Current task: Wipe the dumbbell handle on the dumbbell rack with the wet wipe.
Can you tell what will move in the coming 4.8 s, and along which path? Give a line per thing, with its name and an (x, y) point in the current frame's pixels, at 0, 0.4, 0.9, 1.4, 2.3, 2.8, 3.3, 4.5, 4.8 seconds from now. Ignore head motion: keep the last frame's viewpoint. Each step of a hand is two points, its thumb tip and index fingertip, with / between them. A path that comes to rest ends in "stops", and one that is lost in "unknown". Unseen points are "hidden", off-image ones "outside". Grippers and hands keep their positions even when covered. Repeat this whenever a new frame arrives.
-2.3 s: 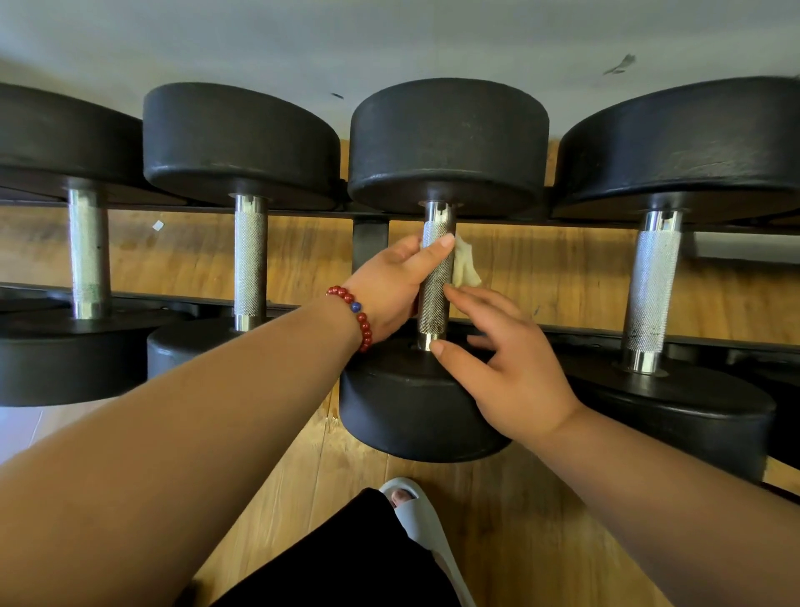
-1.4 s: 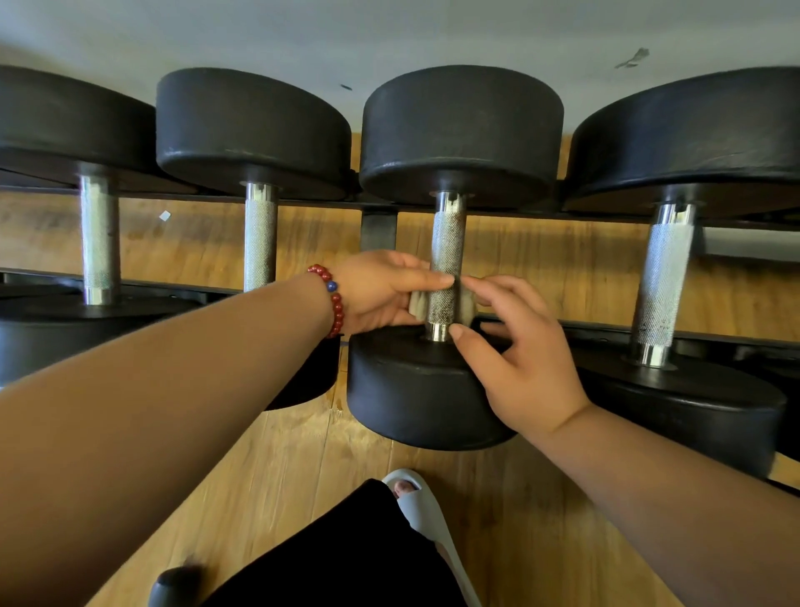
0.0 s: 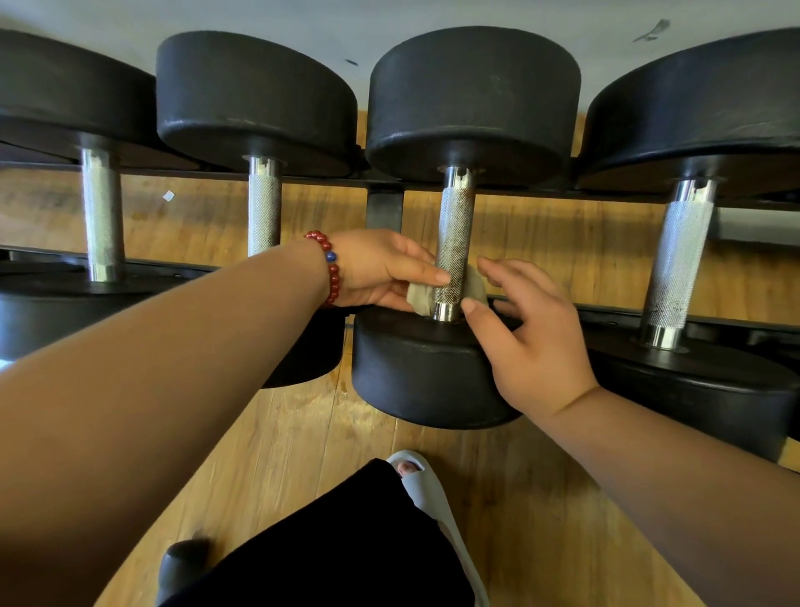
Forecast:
white wet wipe: (431, 294) (473, 289) (476, 280) (470, 277) (481, 264) (472, 262) (413, 249) (370, 319) (291, 312)
left hand: (448, 278)/(456, 280) (466, 269)/(472, 274) (462, 284)/(471, 276) (453, 270)/(459, 276) (467, 248)/(472, 263) (435, 260)/(449, 260) (391, 246)/(410, 233) (319, 378)/(334, 315) (253, 357)/(254, 308)
right hand: (471, 295)/(470, 254) (471, 294)/(470, 252) (471, 294)/(475, 252) (471, 294)/(476, 249) (471, 295)/(477, 248) (472, 295)/(477, 248) (466, 295)/(472, 247) (419, 418)/(429, 301) (338, 369)/(342, 263)

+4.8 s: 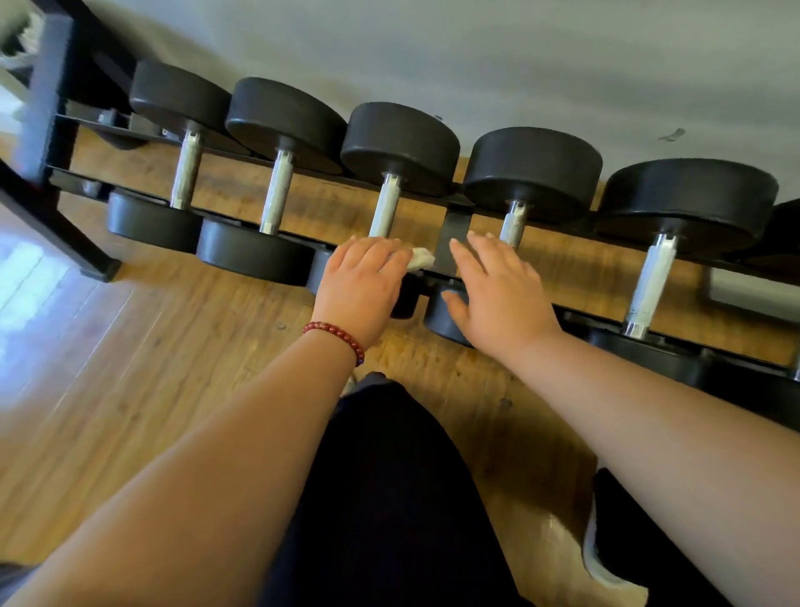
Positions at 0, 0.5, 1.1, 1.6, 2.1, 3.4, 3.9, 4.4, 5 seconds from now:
white wet wipe: (420, 259) (381, 220) (364, 212) (357, 225) (359, 212) (366, 213) (369, 210) (366, 215) (372, 203)
left hand: (393, 280)/(402, 253) (357, 240)/(363, 212) (338, 226)/(349, 209) (336, 236)/(346, 223) (326, 221)/(326, 198) (332, 229)/(339, 214) (343, 237)/(344, 218) (345, 243)/(348, 227) (346, 244)/(347, 227)
right hand: (445, 288)/(456, 236) (402, 251)/(411, 213) (371, 238)/(384, 202) (366, 245)/(369, 211) (358, 216)/(363, 211) (396, 232)/(372, 215) (407, 231)/(374, 208) (406, 237)/(367, 216) (400, 230)/(376, 207)

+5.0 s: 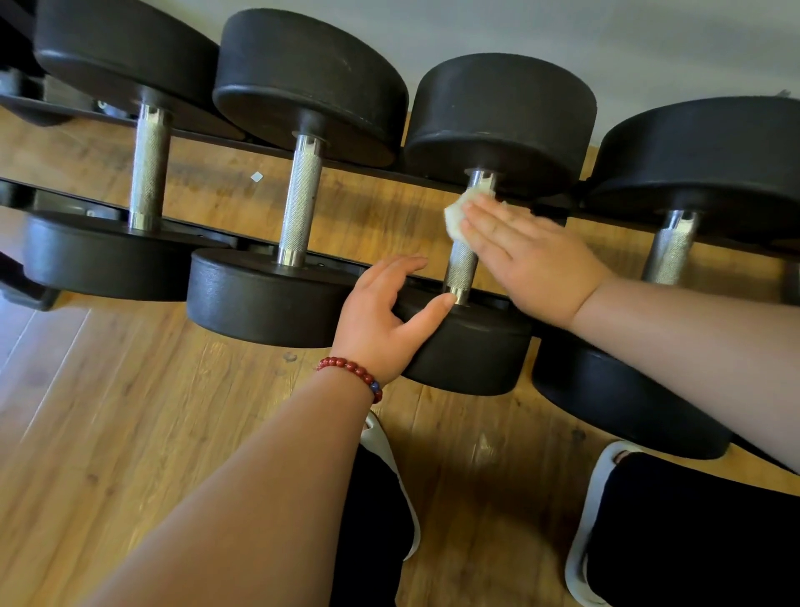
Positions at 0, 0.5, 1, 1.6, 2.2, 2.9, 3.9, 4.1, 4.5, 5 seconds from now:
white wet wipe: (460, 215) (458, 199) (441, 241) (440, 245) (441, 251) (449, 276) (497, 271) (506, 258) (496, 247) (496, 223)
right hand: (504, 255)/(467, 221) (504, 229)/(467, 196) (491, 286)/(438, 259) (486, 283)/(436, 260) (491, 288)/(438, 268) (504, 291)/(447, 280) (496, 249)/(496, 252) (501, 225)/(513, 231) (496, 226)/(512, 214) (491, 201)/(504, 195)

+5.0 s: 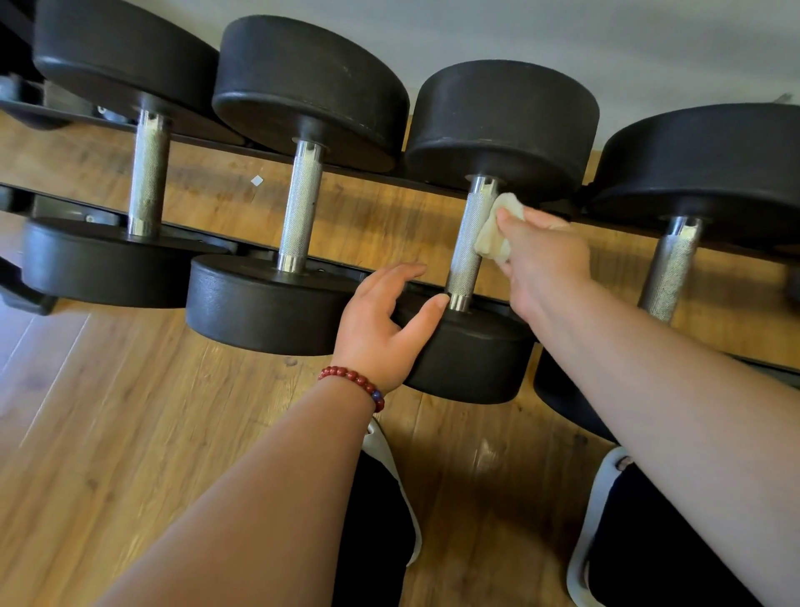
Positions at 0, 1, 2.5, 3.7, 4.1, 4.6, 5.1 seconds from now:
white wet wipe: (498, 229) (497, 238) (492, 275) (492, 298) (497, 281) hidden hidden
left hand: (439, 294)/(427, 263) (438, 295)/(429, 263) (439, 293)/(427, 263) (440, 294)/(428, 264) (436, 293)/(425, 260) (428, 289)/(414, 248) (428, 288)/(414, 248)
right hand: (492, 208)/(506, 201) (486, 211)/(504, 207) (480, 256)/(489, 247) (466, 295)/(467, 286) (481, 274)/(473, 249) (485, 273)/(446, 274) (475, 288)/(442, 285)

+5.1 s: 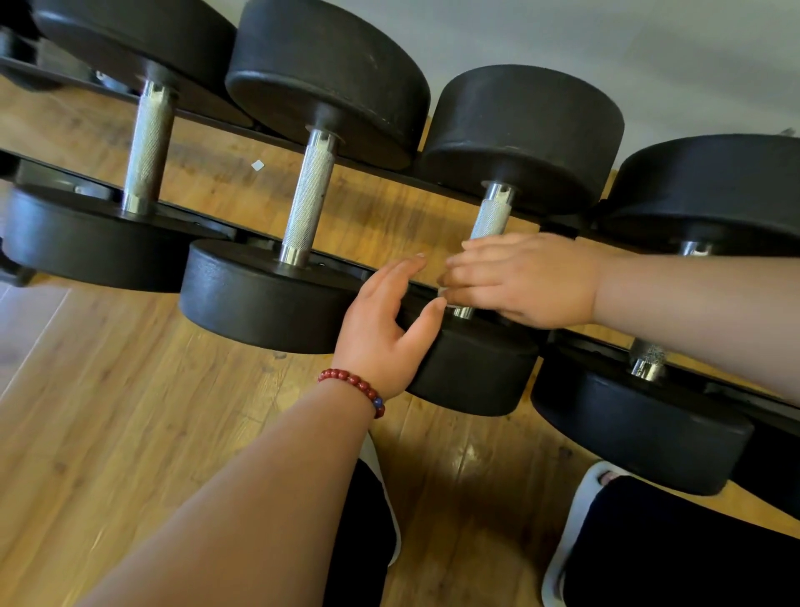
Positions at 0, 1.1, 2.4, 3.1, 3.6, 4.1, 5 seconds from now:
white wet wipe: hidden (463, 274) (442, 287) (440, 287) (443, 280) (466, 222) (492, 223)
left hand: (438, 295)/(425, 252) (456, 263)/(448, 227) (450, 279)/(445, 274) (451, 280)/(453, 281) (452, 269)/(461, 272) (464, 216)/(481, 217) (479, 205)/(492, 208)
right hand: (483, 298)/(449, 291) (469, 249)/(469, 246) (493, 293)/(495, 270) (485, 292)/(494, 260) (486, 281)/(502, 245) stops

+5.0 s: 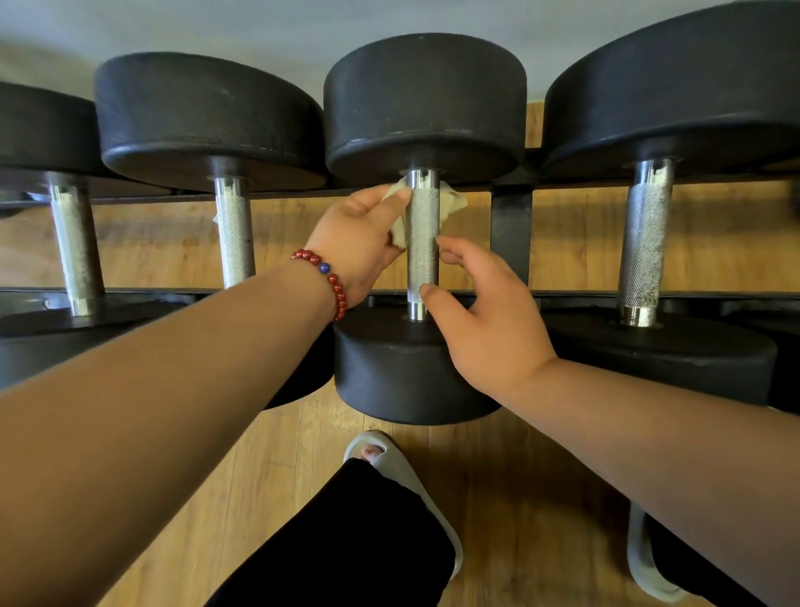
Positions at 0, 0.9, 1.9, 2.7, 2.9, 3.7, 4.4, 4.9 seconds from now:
white wet wipe: (425, 209) (447, 209) (418, 252) (431, 256) (474, 215) (432, 236) (454, 256) (466, 246)
left hand: (403, 196)/(420, 193) (442, 185)/(440, 205) (411, 211)/(424, 237) (382, 226)/(399, 225) (371, 254)/(393, 256) (368, 280)/(395, 271) stops
right hand: (424, 279)/(434, 229) (427, 281)/(435, 235) (432, 259)/(451, 222) (425, 237)/(421, 224) (483, 194)/(486, 180) (439, 224)/(423, 216) (441, 260)/(429, 242) (444, 254)/(445, 236)

